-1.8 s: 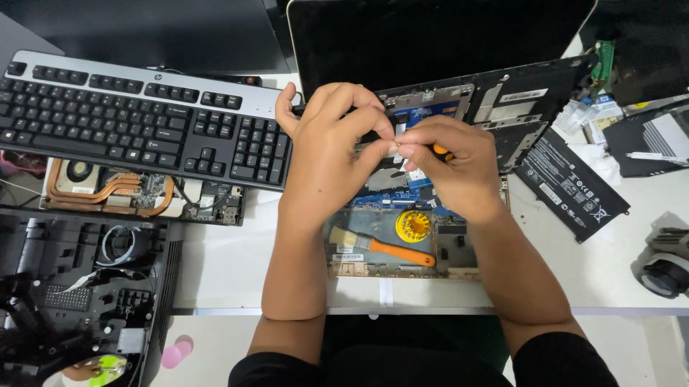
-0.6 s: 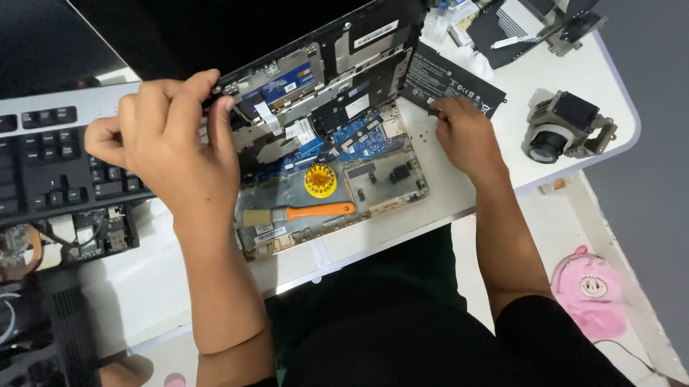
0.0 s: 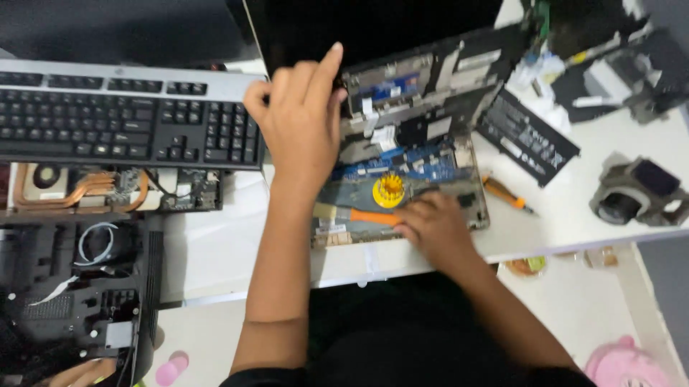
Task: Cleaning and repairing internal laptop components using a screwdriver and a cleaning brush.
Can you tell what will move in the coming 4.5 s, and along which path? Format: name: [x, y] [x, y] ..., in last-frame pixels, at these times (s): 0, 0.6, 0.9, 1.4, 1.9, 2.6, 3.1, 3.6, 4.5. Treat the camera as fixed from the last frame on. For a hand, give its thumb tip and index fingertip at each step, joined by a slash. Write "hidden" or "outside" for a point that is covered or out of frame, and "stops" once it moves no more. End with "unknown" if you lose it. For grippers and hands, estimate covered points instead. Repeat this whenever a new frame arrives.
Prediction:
orange-handled cleaning brush: [364, 216] [436, 207] [669, 161] [394, 145] [389, 109] [415, 112] [426, 62] [397, 108] [472, 87]
black laptop keyboard and touchpad panel: [425, 102] [417, 98] [417, 100] [417, 90] [419, 82] [418, 87] [412, 86] [416, 87] [413, 81]
left hand: [339, 88]/[338, 48] [337, 77]/[334, 63] [327, 83]/[330, 68] [322, 77]/[326, 63] [331, 75]/[327, 60] [325, 75]/[326, 61] [325, 73]/[327, 62] [327, 79]/[330, 60] [350, 63]/[326, 66]
right hand: [395, 225]/[390, 212] [457, 203]/[459, 190] outside [399, 175]/[381, 145] [375, 119]/[366, 117] [406, 144]/[401, 132] [419, 110]/[407, 95] [389, 135]/[391, 131] [460, 120]/[456, 117]

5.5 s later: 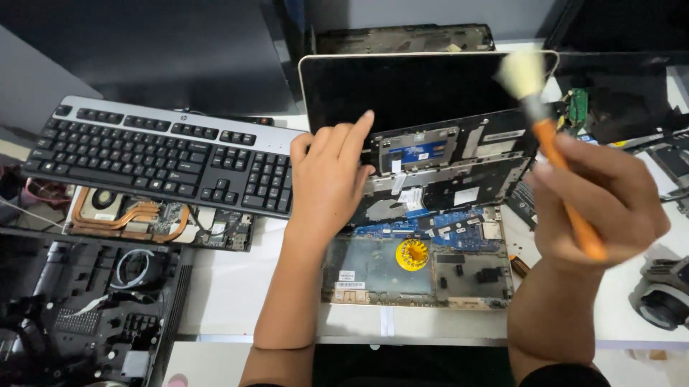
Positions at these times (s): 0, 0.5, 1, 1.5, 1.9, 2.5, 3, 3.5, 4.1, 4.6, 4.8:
orange-handled cleaning brush: [554, 153] [455, 182] [423, 196] [463, 173] [441, 201] [483, 181] [503, 196] [537, 146] [443, 183] [406, 209] [476, 171]
black laptop keyboard and touchpad panel: [441, 168] [444, 169] [441, 164] [443, 167] [442, 168] [444, 168] [448, 163] [445, 162] [452, 154] [450, 157] [440, 158]
left hand: [366, 166]/[369, 117] [356, 167]/[361, 140] [354, 168]/[359, 140] [351, 164]/[360, 128] [351, 164]/[354, 116] [392, 167]/[363, 143] [403, 152]/[360, 139] [397, 150]/[356, 134] [397, 150]/[355, 134] [399, 151]/[354, 135] [391, 154]/[354, 135]
right hand: [535, 162]/[544, 164] [445, 197]/[443, 198] [411, 207]/[412, 209] [446, 182]/[447, 189] [427, 218]/[430, 217] [472, 196]/[463, 202] [483, 206]/[489, 198] [517, 153]/[515, 154] [444, 189]/[435, 194] [401, 223]/[393, 224] [458, 180]/[461, 171]

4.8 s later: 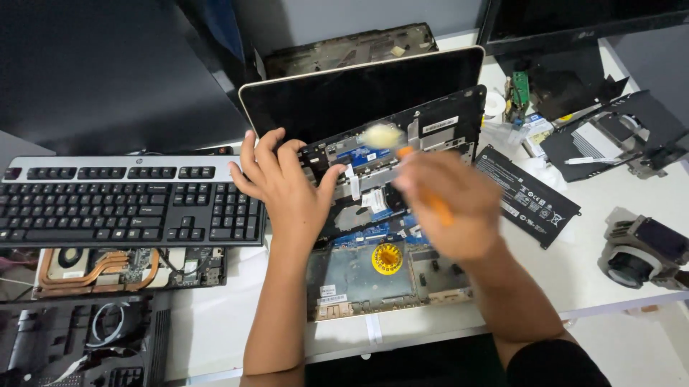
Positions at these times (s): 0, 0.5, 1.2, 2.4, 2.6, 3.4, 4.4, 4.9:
orange-handled cleaning brush: [415, 172] [369, 204] [340, 224] [352, 207] [338, 263] [382, 215] [365, 235] [333, 239]
black laptop keyboard and touchpad panel: [390, 161] [396, 167] [378, 177] [372, 180] [374, 181] [383, 180] [387, 174] [388, 170]
left hand: [343, 164]/[303, 152] [307, 157]/[311, 142] [254, 144]/[279, 130] [248, 145]/[295, 145] [252, 145]/[292, 144] [268, 148]/[290, 149] [268, 145]/[288, 149] [278, 144]/[286, 139]
right hand: [401, 183]/[400, 175] [362, 230]/[351, 233] [321, 246]/[312, 256] [331, 251]/[324, 253] [336, 281]/[320, 288] [369, 241]/[358, 249] [362, 259]/[351, 268] [326, 266]/[317, 271]

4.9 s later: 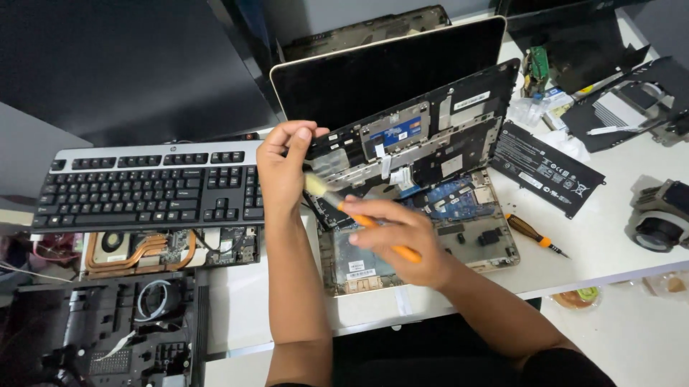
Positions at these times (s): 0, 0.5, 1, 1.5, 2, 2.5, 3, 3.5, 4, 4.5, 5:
orange-handled cleaning brush: [360, 217] [363, 207] [381, 200] [414, 226] [422, 250] [407, 258] [413, 263] stops
black laptop keyboard and touchpad panel: [411, 147] [408, 151] [403, 150] [408, 147] [422, 151] [435, 148] [429, 148] [424, 146] [419, 155] [401, 157] [398, 150]
thin metal bracket strip: hidden hidden hidden hidden hidden hidden hidden hidden [406, 149] [377, 145] [376, 135]
left hand: [305, 127]/[312, 122] [303, 128]/[313, 123] [322, 137]/[313, 122] [319, 128]/[318, 129] [373, 137]/[352, 125] [382, 138]/[365, 125] [377, 137]/[362, 120] [369, 149]/[355, 121] [361, 153]/[349, 133] [365, 153]/[349, 129] [356, 146]/[348, 130]
right hand: [358, 238]/[350, 242] [355, 228]/[347, 225] [374, 217]/[374, 211] [420, 219]/[415, 217] [428, 258]/[428, 253] [429, 271]/[419, 275] [485, 203]/[471, 204] [459, 198]/[458, 198] [455, 132]/[434, 129] [405, 133]/[392, 136] [406, 126]/[394, 128]

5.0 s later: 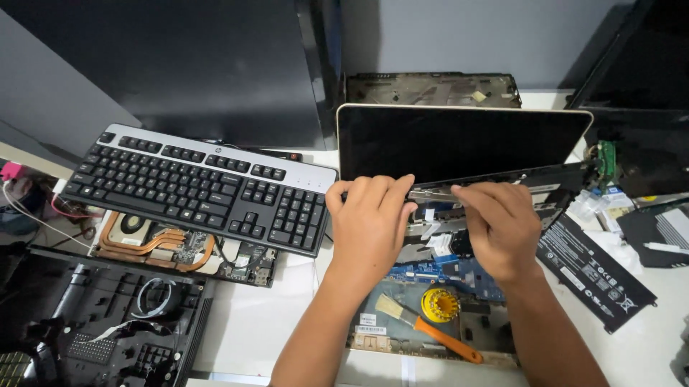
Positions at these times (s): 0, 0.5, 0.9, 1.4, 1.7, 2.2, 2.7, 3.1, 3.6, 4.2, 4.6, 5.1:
black laptop keyboard and touchpad panel: [458, 217] [457, 214] [471, 217] [468, 216] [474, 217] [470, 221] [474, 218] [473, 219] [472, 220] [473, 219] [472, 219] [469, 224]
thin metal bracket strip: [435, 193] [434, 192] [451, 185] [451, 183] [454, 182] [454, 183] [455, 185] [453, 185] [451, 184] [452, 185] stops
left hand: [414, 200]/[410, 183] [415, 196]/[410, 182] [416, 190]/[411, 182] [415, 186]/[411, 180] [413, 188]/[411, 179] [414, 189]/[412, 177] [420, 188]/[417, 178] [420, 188]/[417, 177] [422, 189]/[417, 176] [422, 189]/[418, 181] [423, 190]/[417, 180] [431, 195]/[416, 185]
right hand: [467, 192]/[455, 190] [464, 190]/[449, 191] [486, 181]/[497, 167] [493, 173]/[501, 161] [494, 170]/[502, 162] [496, 170]/[493, 167] [507, 168]/[485, 177] [476, 177]/[471, 181] [474, 179]/[466, 181] stops

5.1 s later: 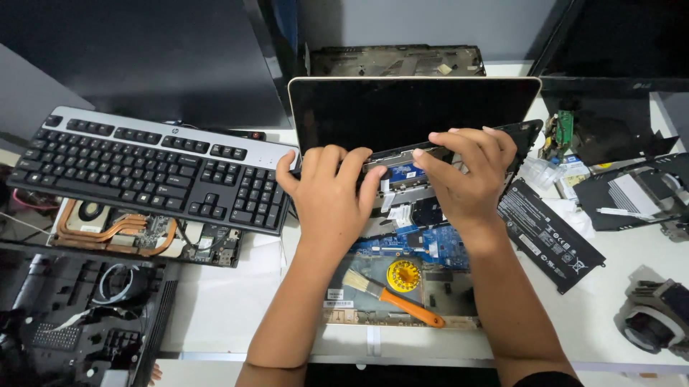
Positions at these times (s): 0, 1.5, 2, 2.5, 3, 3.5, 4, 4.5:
orange-handled cleaning brush: [393, 299] [393, 299] [398, 301] [396, 297] [442, 279] [427, 255] [396, 257] [403, 252]
black laptop keyboard and touchpad panel: [418, 192] [426, 202] [419, 198] [419, 198] [414, 203] [423, 206] [424, 202] [424, 200]
thin metal bracket strip: [399, 159] [424, 165] [429, 155] [428, 152] [420, 155] [430, 166] [427, 162] [426, 159]
left hand: [378, 165]/[364, 155] [404, 164]/[392, 161] [407, 156]/[391, 155] [402, 149]/[407, 158] [391, 153]/[387, 169] [396, 169]/[394, 177] [396, 161]/[395, 172] [396, 161]/[396, 173]
right hand: [422, 147]/[415, 154] [466, 172]/[472, 179] [429, 318]/[418, 303] [413, 319]/[403, 299] [461, 283]/[481, 265] [425, 279]/[419, 285] [405, 282]/[410, 289] [410, 278]/[409, 289]

